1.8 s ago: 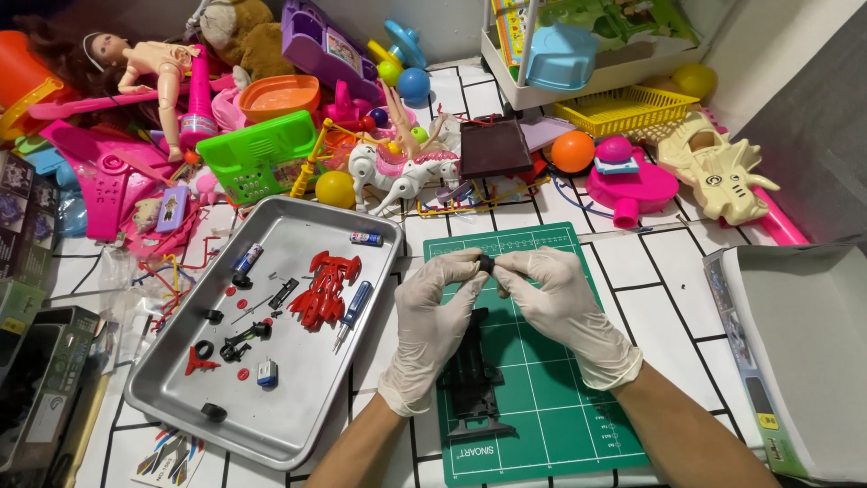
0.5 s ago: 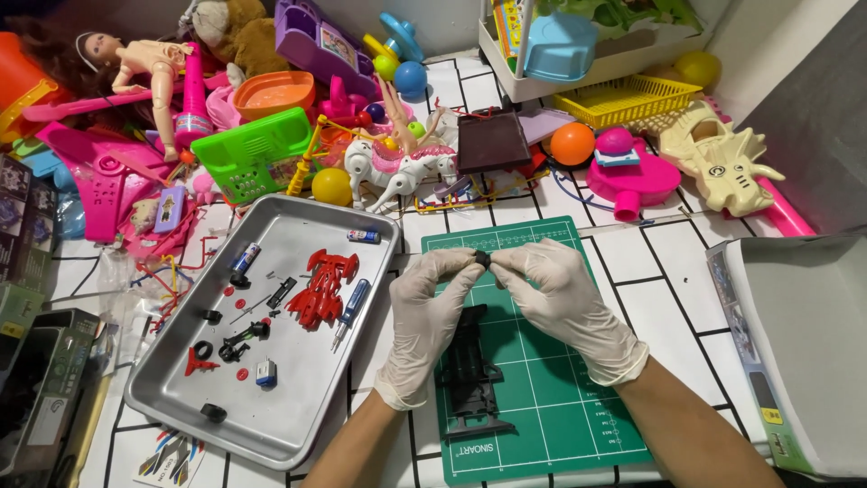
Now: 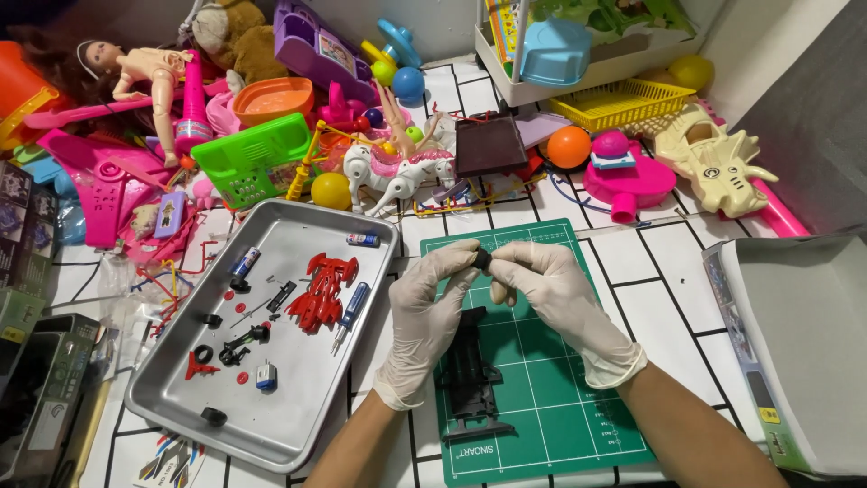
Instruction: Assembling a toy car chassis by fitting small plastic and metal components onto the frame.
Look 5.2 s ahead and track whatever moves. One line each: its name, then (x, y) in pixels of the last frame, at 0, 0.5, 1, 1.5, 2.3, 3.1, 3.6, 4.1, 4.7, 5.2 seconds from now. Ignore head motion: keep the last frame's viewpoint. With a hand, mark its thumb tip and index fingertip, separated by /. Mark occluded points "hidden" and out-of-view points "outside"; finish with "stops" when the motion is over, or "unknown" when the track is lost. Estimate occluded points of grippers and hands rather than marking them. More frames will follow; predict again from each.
left hand: (479, 267)/(478, 258) (477, 267)/(472, 258) (478, 268)/(476, 263) (480, 269)/(476, 265) (473, 265)/(471, 255) (478, 268)/(480, 249) (478, 271)/(481, 252) (480, 269)/(477, 243) (490, 277)/(471, 233) (493, 281)/(485, 259)

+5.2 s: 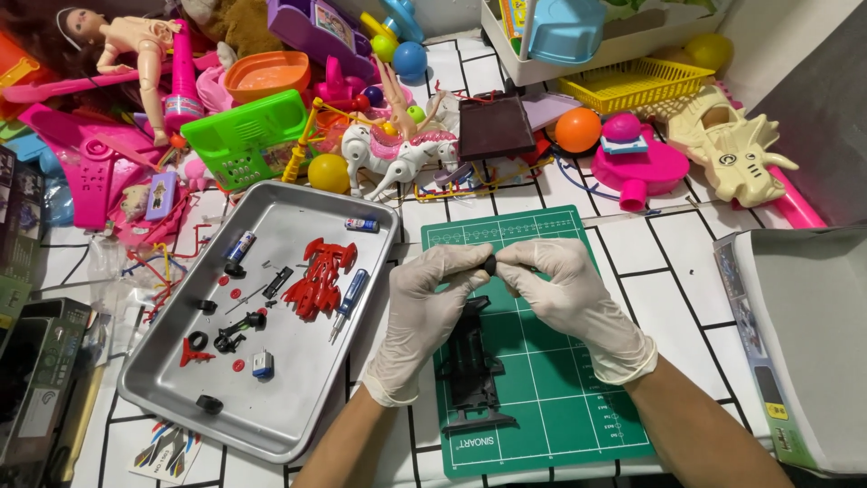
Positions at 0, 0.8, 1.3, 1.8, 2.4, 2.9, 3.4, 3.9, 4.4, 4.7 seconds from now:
black toy wheel: (489, 264) (483, 252) (482, 251) (478, 254) (481, 253) (481, 257) (477, 255) (524, 243) (536, 252) (538, 250)
left hand: (497, 271)/(490, 248) (486, 262)/(481, 233) (482, 263)/(478, 243) (472, 264)/(473, 242) (474, 260)/(478, 237) (477, 263)/(476, 244) (476, 260)/(475, 243) (466, 253)/(464, 235) (383, 261)/(383, 244) (220, 318)/(219, 299)
right hand: (495, 265)/(489, 281) (493, 255)/(486, 258) (491, 259)/(480, 266) (482, 270)/(477, 276) (483, 268)/(480, 267) (483, 268)/(481, 264) (488, 268)/(471, 247) (527, 251)/(520, 234) (535, 260)/(529, 245) (540, 263)/(532, 226)

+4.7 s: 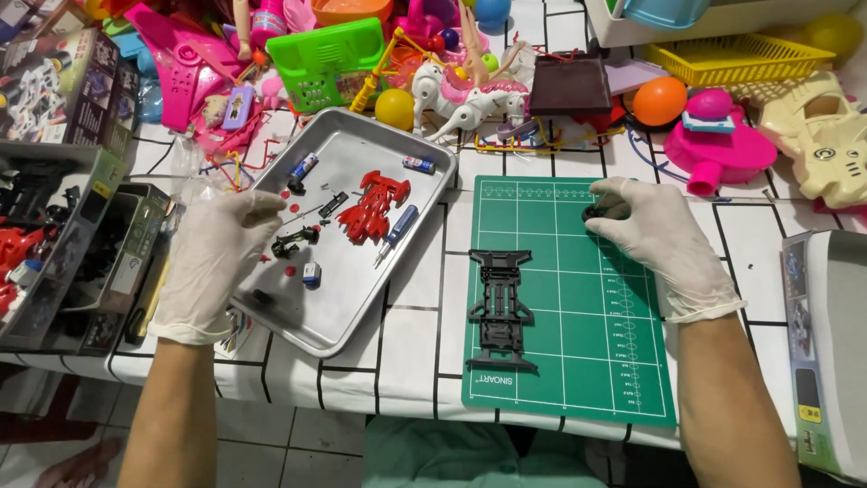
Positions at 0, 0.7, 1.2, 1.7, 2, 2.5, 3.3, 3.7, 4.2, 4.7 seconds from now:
small silver and blue motor: (312, 274) (310, 274) (319, 260) (325, 265) (315, 270) (279, 257) (325, 263) (332, 269) stops
left hand: (285, 221)/(286, 205) (318, 284)/(302, 269) (313, 266)/(323, 239) (322, 270)/(338, 239) (320, 278)/(319, 258) (295, 265)/(293, 259) (321, 281)/(320, 258) (321, 270)/(312, 250) (277, 226)/(276, 216) (293, 202)/(300, 201)
right hand: (589, 228)/(588, 191) (627, 202)/(610, 165) (624, 198)/(609, 163) (620, 197)/(609, 163) (617, 195)/(607, 164) (609, 200)/(601, 169) (594, 209)/(589, 184) (594, 209)/(590, 183) (596, 204)/(595, 179) (599, 199)/(597, 177)

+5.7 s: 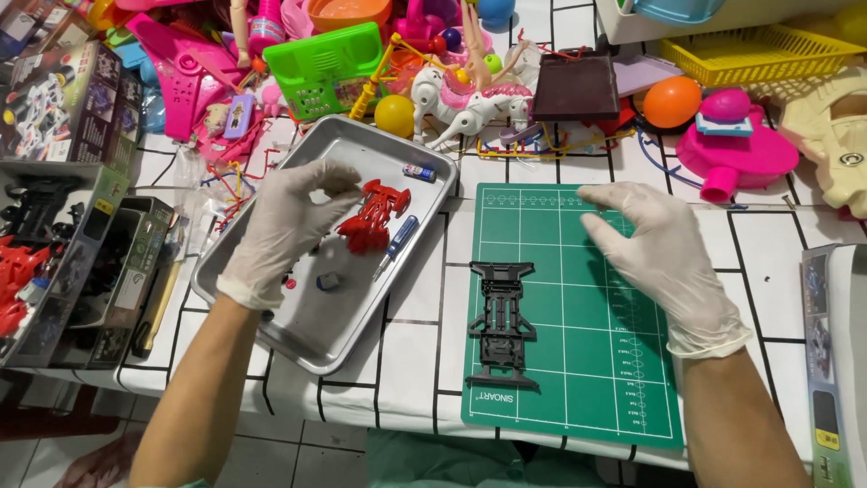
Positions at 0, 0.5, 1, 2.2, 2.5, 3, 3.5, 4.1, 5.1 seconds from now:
tiny metal pin: hidden (524, 235) (541, 241) (525, 243) (523, 245) (527, 245) (525, 246) (511, 248) hidden
left hand: (363, 199)/(360, 182) (502, 240)/(515, 242) (519, 253)/(529, 231) (522, 258)/(523, 244) (518, 259)/(521, 248) (522, 261)/(520, 254) (521, 259)/(520, 252) (510, 254)/(511, 245) (479, 277)/(479, 270)
right hand: (584, 218)/(579, 191) (553, 242)/(550, 219) (539, 253)/(539, 237) (525, 247)/(524, 241) (525, 248)/(522, 245) (530, 239)/(526, 244) (528, 240)/(528, 244) (527, 241)/(518, 244) (504, 281)/(497, 286)

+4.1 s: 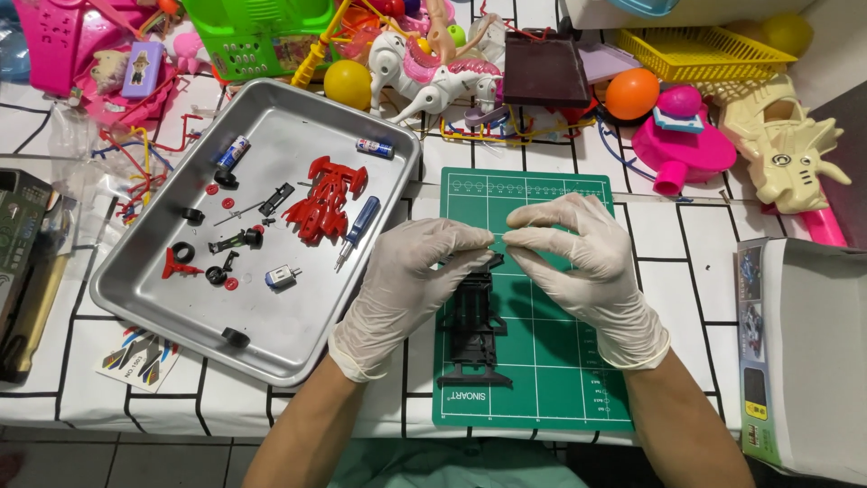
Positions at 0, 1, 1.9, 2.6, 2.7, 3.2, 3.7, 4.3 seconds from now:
left hand: (491, 250)/(494, 240) (448, 270)/(447, 263) (455, 291)/(447, 274) (454, 293)/(448, 279) (452, 294)/(447, 281) (464, 283)/(451, 279) (464, 283)/(451, 277) (468, 276)/(454, 268)
right hand: (510, 237)/(504, 240) (475, 275)/(468, 280) (474, 273)/(465, 280) (472, 271)/(462, 282) (472, 271)/(462, 282) (476, 275)/(474, 279) (495, 263)/(482, 267) (487, 269)/(482, 268)

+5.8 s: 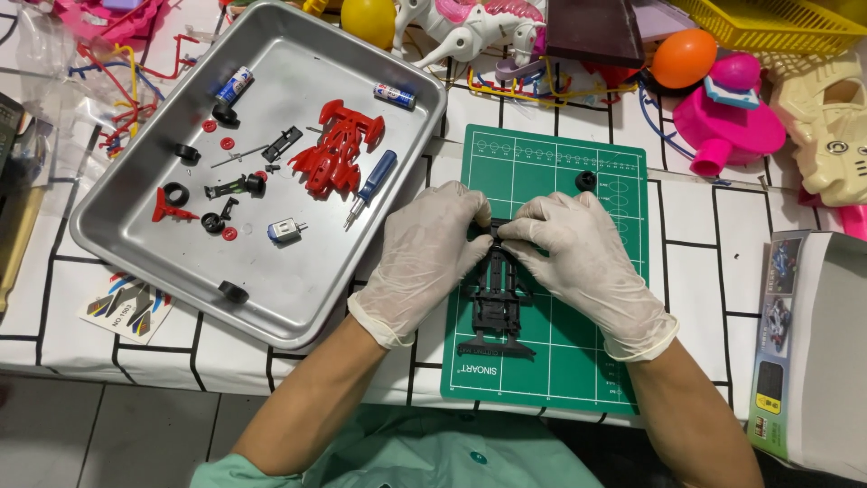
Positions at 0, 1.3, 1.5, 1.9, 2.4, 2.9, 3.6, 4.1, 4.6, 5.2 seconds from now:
flat black plastic bracket: (282, 144) (282, 144) (282, 144) (282, 144) (282, 144) (287, 138) (239, 154) hidden hidden (227, 186)
thin metal axle: (240, 156) (240, 156) (240, 156) (240, 156) hidden hidden (255, 150) hidden hidden (252, 172)
left hand: (489, 244)/(481, 226) (494, 213)/(490, 209) (488, 198)/(498, 194) (457, 167)/(467, 160) (259, 164)/(265, 140) (274, 154)/(275, 138) (231, 167)/(226, 151) (263, 163)/(264, 150) (265, 168)/(266, 159) (488, 264)/(497, 230)
right hand: (509, 242)/(505, 239) (510, 233)/(506, 231) (515, 228)/(505, 224) (520, 222)/(513, 217) (521, 221)/(516, 218) (534, 212)/(527, 210) (534, 213)/(525, 209) (530, 214)/(522, 207) (538, 209)/(528, 204) (527, 255)/(525, 254)

